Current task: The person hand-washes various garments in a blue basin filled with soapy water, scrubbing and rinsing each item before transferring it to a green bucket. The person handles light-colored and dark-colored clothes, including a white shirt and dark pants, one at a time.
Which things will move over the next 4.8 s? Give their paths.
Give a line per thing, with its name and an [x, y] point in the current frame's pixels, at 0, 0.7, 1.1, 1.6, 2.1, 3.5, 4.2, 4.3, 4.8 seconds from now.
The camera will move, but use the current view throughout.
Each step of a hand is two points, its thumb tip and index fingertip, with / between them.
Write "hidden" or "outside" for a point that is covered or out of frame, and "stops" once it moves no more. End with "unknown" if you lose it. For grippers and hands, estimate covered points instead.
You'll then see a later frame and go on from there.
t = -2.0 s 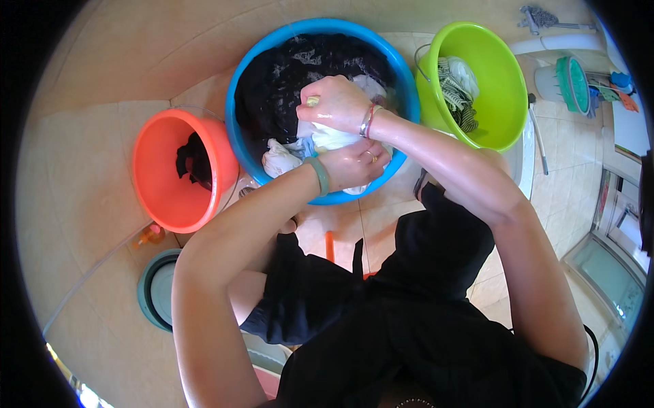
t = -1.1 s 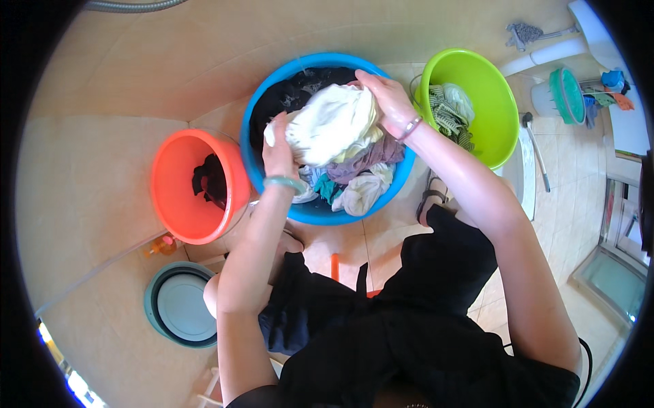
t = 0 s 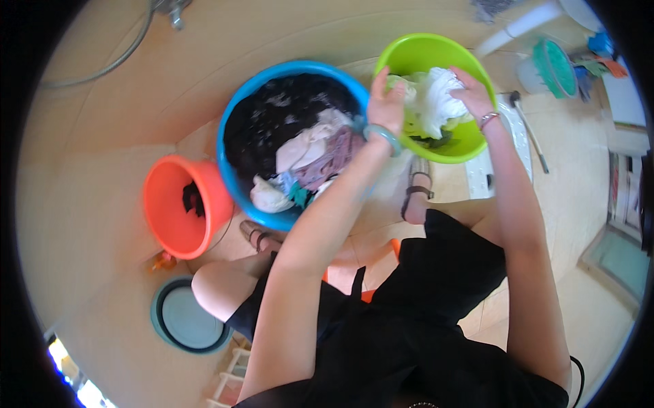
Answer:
white garment: [434, 100] [406, 108] stops
small pale pink garment: [307, 146] [292, 156] [247, 138] [270, 125] [291, 130] [293, 137] [305, 136] [310, 135] [283, 130]
left hand: [398, 83]/[381, 68] [284, 188]/[250, 169] [294, 164]/[265, 141] [278, 138]/[275, 133] [283, 131]/[293, 126] [285, 138]/[277, 130] [281, 137]/[276, 125] [278, 133]/[277, 121] [269, 128]/[259, 117]
right hand: [450, 90]/[448, 67] [312, 147]/[305, 133] [285, 107]/[284, 96] [291, 136]/[282, 120] [296, 125]/[292, 119] [300, 133]/[301, 128] [290, 141]/[285, 125] [294, 110]/[292, 101] [281, 114]/[278, 110]

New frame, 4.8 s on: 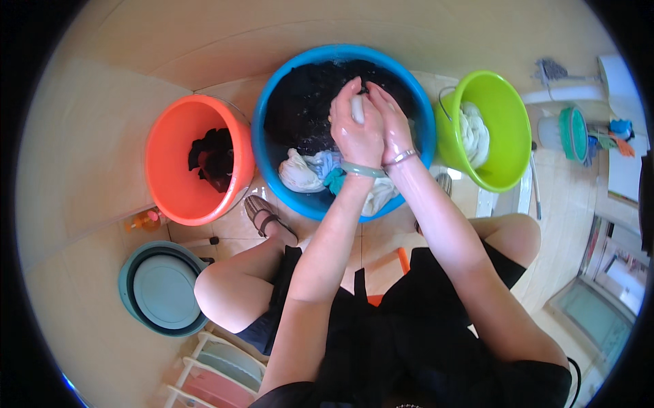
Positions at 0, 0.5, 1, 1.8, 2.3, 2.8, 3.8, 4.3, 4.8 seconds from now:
small pale pink garment: [359, 108] [368, 100] [359, 107] [473, 116] [493, 144] stops
mauve garment: [372, 158] [372, 158] [372, 158] [388, 147] [379, 84] [347, 99] [342, 97] [346, 94] [340, 114]
left hand: [366, 101]/[358, 85] [398, 81]/[383, 93] [361, 77]/[363, 89] [366, 141]/[361, 138] [331, 35]/[343, 32] [315, 99]/[302, 93] [344, 111]/[333, 100] [333, 85]/[345, 75] [333, 102]/[339, 102]
right hand: [373, 92]/[367, 86] [355, 88]/[350, 88] [368, 89]/[352, 91] [478, 118]/[483, 106] [394, 102]/[397, 85] [361, 100]/[367, 78] [352, 105]/[351, 94] [325, 164]/[311, 140] [340, 107]/[345, 107]

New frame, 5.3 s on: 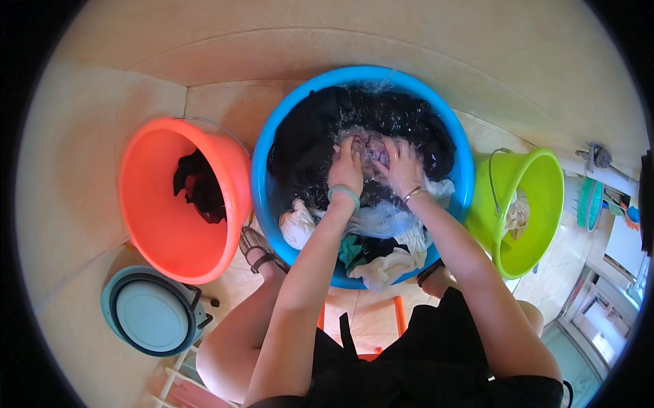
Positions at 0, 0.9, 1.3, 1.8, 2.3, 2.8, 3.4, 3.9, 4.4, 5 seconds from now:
mauve garment: [371, 153] [376, 180] [382, 184] [376, 147] [373, 156] [389, 162] [410, 201] [411, 225] [423, 235] [451, 267]
left hand: [357, 154]/[349, 135] [379, 156]/[373, 130] [372, 155]/[389, 154] [354, 146]/[348, 131] [362, 157]/[358, 138] [356, 151]/[362, 143] [390, 198]/[407, 185] [385, 196]/[416, 194] [418, 212]/[399, 203] [457, 306]/[480, 320]
right hand: [378, 164]/[386, 139] [330, 264]/[334, 247] [347, 216]/[363, 221] [403, 139]/[411, 127] [378, 161]/[385, 139] [402, 196]/[407, 183] [442, 183]/[436, 158] [432, 198]/[430, 187] [463, 208]/[440, 199] [441, 229]/[410, 233]

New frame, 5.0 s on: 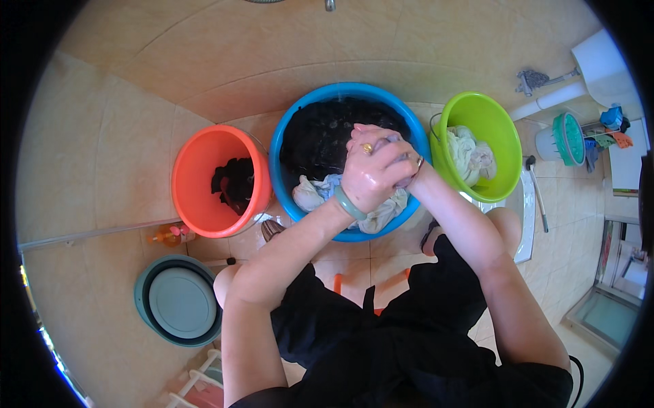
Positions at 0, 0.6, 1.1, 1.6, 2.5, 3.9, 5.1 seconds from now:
mauve garment: [386, 153] [375, 167] [376, 166] [401, 137] [466, 127] stops
white printed shirt: [384, 214] [384, 214] [384, 214] [384, 214] [383, 207] [334, 123] [345, 125]
left hand: [399, 174]/[412, 168] [402, 204]/[406, 199] [393, 204]/[399, 201] [372, 119]/[387, 120] [371, 212]/[364, 200] [308, 139]/[299, 141] [329, 139]/[328, 138]
right hand: [369, 131]/[354, 141] [341, 155]/[359, 163] [350, 146]/[359, 161] [423, 105]/[406, 110] [423, 141]/[421, 137] [360, 135]/[357, 110] [364, 134]/[358, 124]

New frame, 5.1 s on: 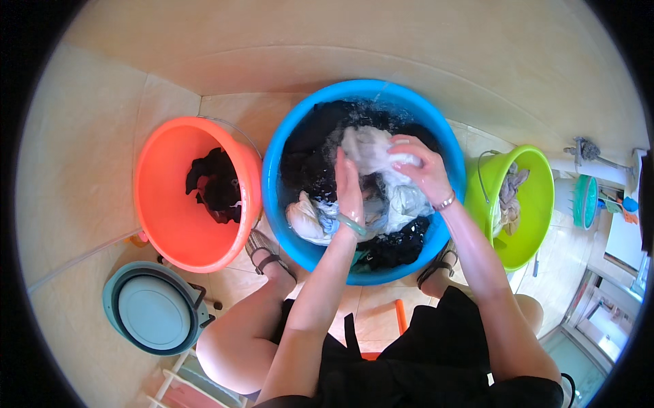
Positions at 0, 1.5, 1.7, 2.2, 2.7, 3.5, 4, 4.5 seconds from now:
white printed shirt: [376, 153] [361, 155] [365, 164] [367, 160] [383, 181] [381, 188] [407, 210] [461, 235]
left hand: [346, 160]/[340, 151] [363, 171]/[354, 149] [354, 173]/[353, 155] [349, 151]/[348, 150] [359, 148]/[386, 139] [357, 165]/[363, 163] [400, 201]/[420, 165] [469, 217]/[466, 179]
right hand: [396, 168]/[391, 153] [371, 172]/[369, 156] [371, 169]/[371, 154] [369, 154]/[370, 145] [342, 243]/[336, 229] [413, 170]/[414, 168] [410, 206]/[405, 158] [444, 221]/[455, 169]

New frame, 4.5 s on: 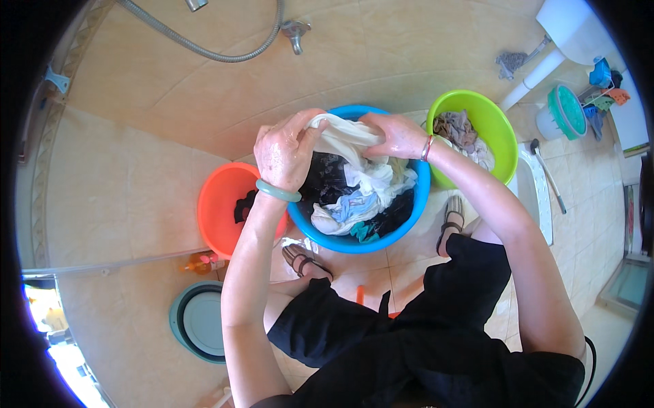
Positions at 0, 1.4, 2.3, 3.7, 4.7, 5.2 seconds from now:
white printed shirt: [349, 143] [304, 138] [360, 166] [341, 144] [357, 158] [360, 172]
left hand: [323, 125]/[320, 116] [226, 108]/[232, 99] [357, 171]/[352, 163] [290, 124]/[300, 125] [341, 153]/[340, 149] [358, 185]/[359, 167]
right hand: [365, 153]/[363, 126] [367, 145]/[373, 135] [358, 166]/[364, 161] [367, 115]/[364, 113] [375, 155]/[376, 150] [369, 182]/[363, 175]

